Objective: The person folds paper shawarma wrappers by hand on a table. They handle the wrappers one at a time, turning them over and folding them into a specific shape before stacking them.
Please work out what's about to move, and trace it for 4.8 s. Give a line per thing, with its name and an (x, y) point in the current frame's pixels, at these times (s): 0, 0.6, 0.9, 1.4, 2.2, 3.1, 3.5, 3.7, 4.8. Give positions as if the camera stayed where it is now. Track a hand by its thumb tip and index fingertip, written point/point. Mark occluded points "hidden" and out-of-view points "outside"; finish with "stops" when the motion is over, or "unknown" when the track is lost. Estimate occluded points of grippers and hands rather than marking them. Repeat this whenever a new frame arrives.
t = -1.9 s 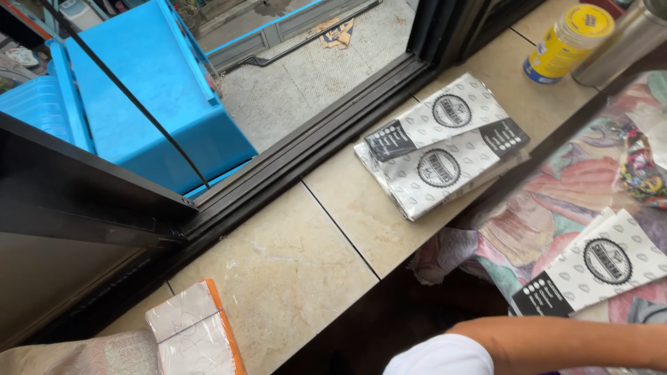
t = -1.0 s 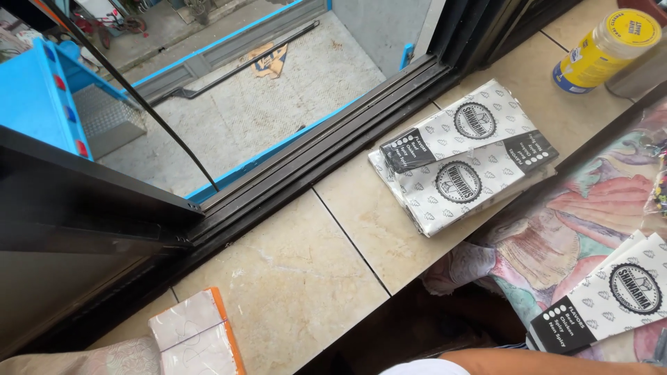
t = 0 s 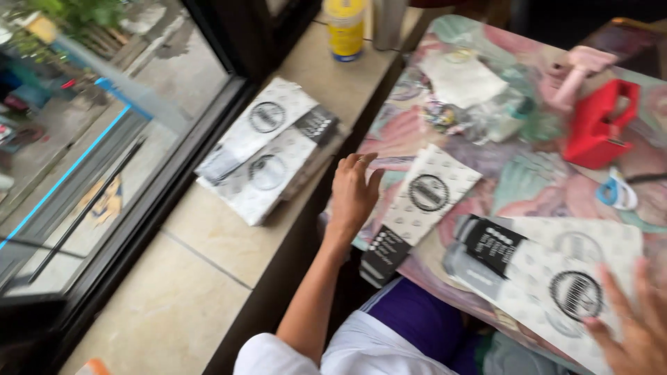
folded shawarma wrapper bundle: (419, 208) (403, 201) (457, 168) (605, 319) (630, 301) (563, 366) (548, 345) (535, 327) (567, 371)
left hand: (380, 170)/(374, 153) (408, 210)/(404, 210) (468, 172)/(460, 171) (587, 277)/(579, 269) (576, 262)/(563, 255) (582, 296)/(566, 284) (538, 314)/(531, 315) (534, 321)/(534, 312) (565, 290)/(534, 266)
right hand: (590, 318)/(605, 273) (557, 314)/(565, 257) (602, 306)/(633, 251) (620, 288)/(663, 278) (628, 314)/(630, 315) outside (587, 335)/(602, 324) (587, 331)/(611, 331) (620, 373)/outside

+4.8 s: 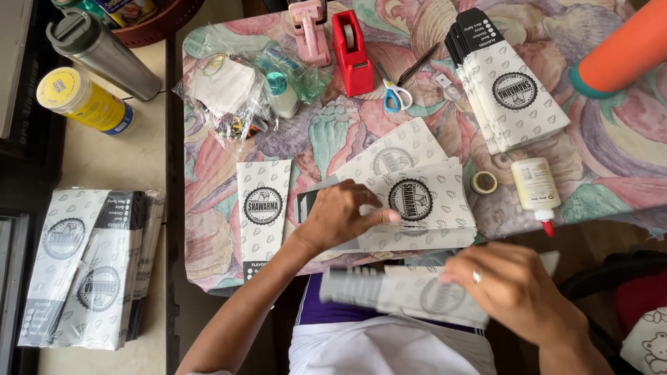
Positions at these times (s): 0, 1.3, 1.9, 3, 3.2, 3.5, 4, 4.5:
folded shawarma wrapper bundle: (417, 292) (431, 311) (419, 278) (389, 272) (410, 294) (479, 327) (400, 197) (393, 195)
single folded shawarma wrapper: hidden (417, 170) (402, 188) (388, 199) hidden hidden hidden hidden
single folded shawarma wrapper: hidden hidden hidden hidden (397, 196) (399, 198) (373, 213) hidden
left hand: (396, 221)/(379, 209) (359, 149)/(358, 144) (348, 198)/(359, 193) (398, 236)/(394, 236) (361, 168)/(361, 167) (376, 184)/(376, 187) (272, 196)/(270, 187) (282, 241)/(262, 231)
right hand: (448, 268)/(454, 275) (458, 373)/(453, 353) (448, 268)/(455, 283) (409, 249)/(437, 250) (433, 329)/(428, 314) (522, 365)/(501, 346) (439, 172)/(421, 184) (400, 237)/(396, 212)

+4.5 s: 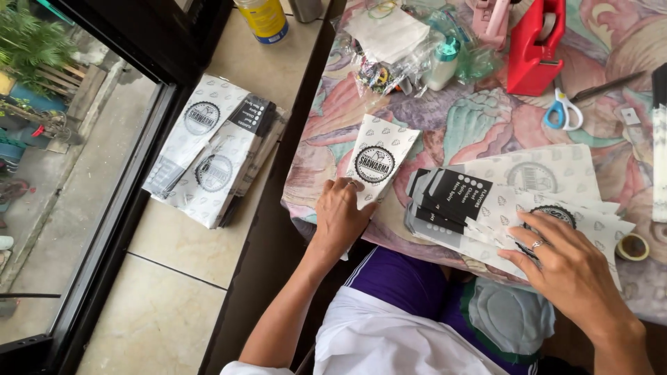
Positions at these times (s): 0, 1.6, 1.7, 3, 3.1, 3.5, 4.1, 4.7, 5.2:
folded shawarma wrapper bundle: (370, 177) (557, 370) outside (557, 287) (559, 288) (590, 295) outside (579, 296) (568, 298)
single folded shawarma wrapper: hidden (604, 183) (594, 193) (567, 215) (567, 215) (567, 215) hidden hidden hidden
single folded shawarma wrapper: hidden hidden hidden hidden hidden (603, 260) (561, 218) (551, 219) (551, 219)
left hand: (375, 206)/(359, 188) (530, 138)/(522, 140) (532, 142)/(524, 143) (515, 279)/(515, 272) (516, 279)/(512, 271) (529, 235)/(524, 234) (512, 189)/(524, 202) (516, 286)/(511, 280) (537, 280)/(534, 268)
right hand: (507, 258)/(515, 231) outside outside (561, 289)/(588, 286) (562, 288)/(585, 285) (588, 318)/(593, 287) outside (586, 300)/(585, 310) (580, 291)/(595, 294)

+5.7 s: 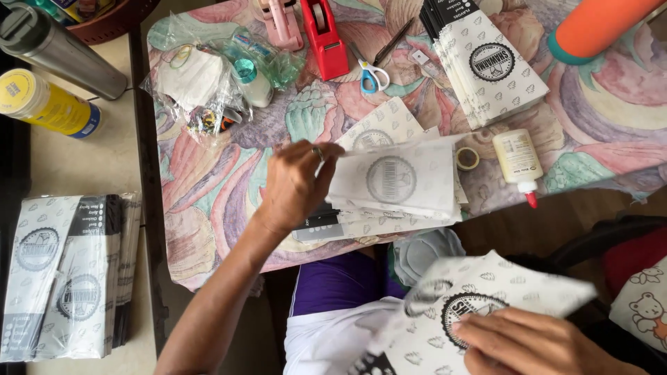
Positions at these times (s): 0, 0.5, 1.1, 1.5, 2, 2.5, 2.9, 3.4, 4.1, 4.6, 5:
folded shawarma wrapper bundle: (459, 318) (401, 274) (398, 239) (393, 257) (414, 310) (426, 255) (384, 181) hidden hidden hidden hidden
stack of folded shawarma wrappers: (375, 203) (375, 203) (375, 203) (375, 203) (375, 203) (375, 203) (375, 203) (365, 186) (368, 185) (367, 192) (376, 149)
single folded shawarma wrapper: (380, 179) (369, 169) (369, 169) (369, 169) hidden hidden hidden hidden hidden hidden hidden
single folded shawarma wrapper: hidden hidden hidden hidden (382, 141) (381, 187) hidden hidden hidden hidden hidden
left hand: (333, 152)/(342, 154) (396, 256)/(385, 234) (395, 248)/(378, 243) (381, 245)/(375, 255) (320, 119)/(316, 135) (352, 214)/(360, 204) (269, 178)/(267, 169) (342, 224)/(344, 162) (335, 220)/(342, 170) (348, 223)/(333, 160) (364, 193)/(307, 131)
right hand: (467, 352)/(471, 347) (423, 247)/(442, 255) (410, 240)/(419, 228) (407, 246)/(406, 238) (442, 374)/(434, 352) (498, 239)/(471, 232) (392, 203)/(384, 188) (416, 226)/(359, 157) (393, 215)/(373, 152) (395, 185)/(389, 167) (388, 180)/(394, 159)

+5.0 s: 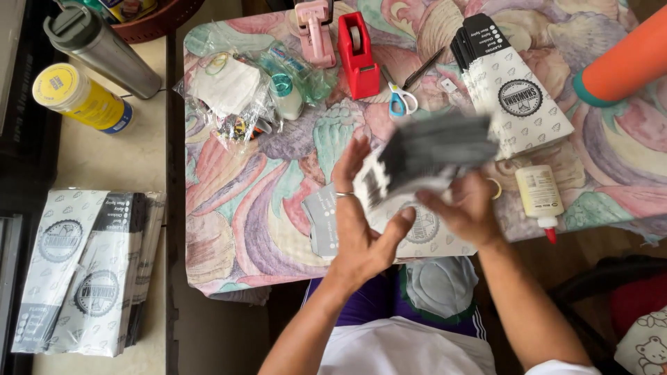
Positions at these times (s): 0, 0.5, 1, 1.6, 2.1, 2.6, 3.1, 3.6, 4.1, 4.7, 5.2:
stack of folded shawarma wrappers: (427, 167) (432, 200) (373, 173) (298, 197) (237, 198) (241, 206) stops
unfolded shawarma wrapper sheets: (406, 221) (406, 221) (406, 221) (406, 221) (406, 221) (394, 192) (395, 191) (395, 189) stops
left hand: (405, 207)/(352, 142) (418, 207)/(400, 157) (375, 206)/(317, 178) (276, 209)/(274, 203) (250, 209)/(224, 192) (337, 254)/(318, 214) (343, 255)/(321, 211) (348, 250)/(328, 218) (350, 249)/(332, 232) stops
right hand: (417, 195)/(424, 176) (415, 186)/(416, 158) (423, 196)/(423, 177) (381, 180)/(375, 143) (446, 267)/(441, 204) (463, 246)/(467, 197) (462, 244)/(469, 204) (466, 246)/(475, 219) (464, 240)/(472, 221) (463, 237)/(474, 215) (442, 239)/(447, 226)

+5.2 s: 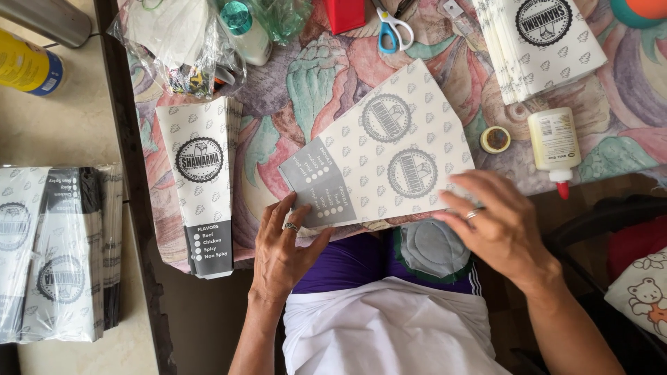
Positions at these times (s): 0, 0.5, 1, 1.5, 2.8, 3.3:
left hand: (331, 225)/(308, 209) (331, 225)/(309, 208) (343, 226)/(323, 208) (343, 223)/(335, 214) (331, 214)/(328, 216) (336, 224)/(328, 215)
right hand: (435, 210)/(442, 196) (407, 210)/(405, 211) (406, 210)/(405, 210) (404, 210)/(404, 210) (370, 215)/(369, 214) (371, 216)/(373, 211)

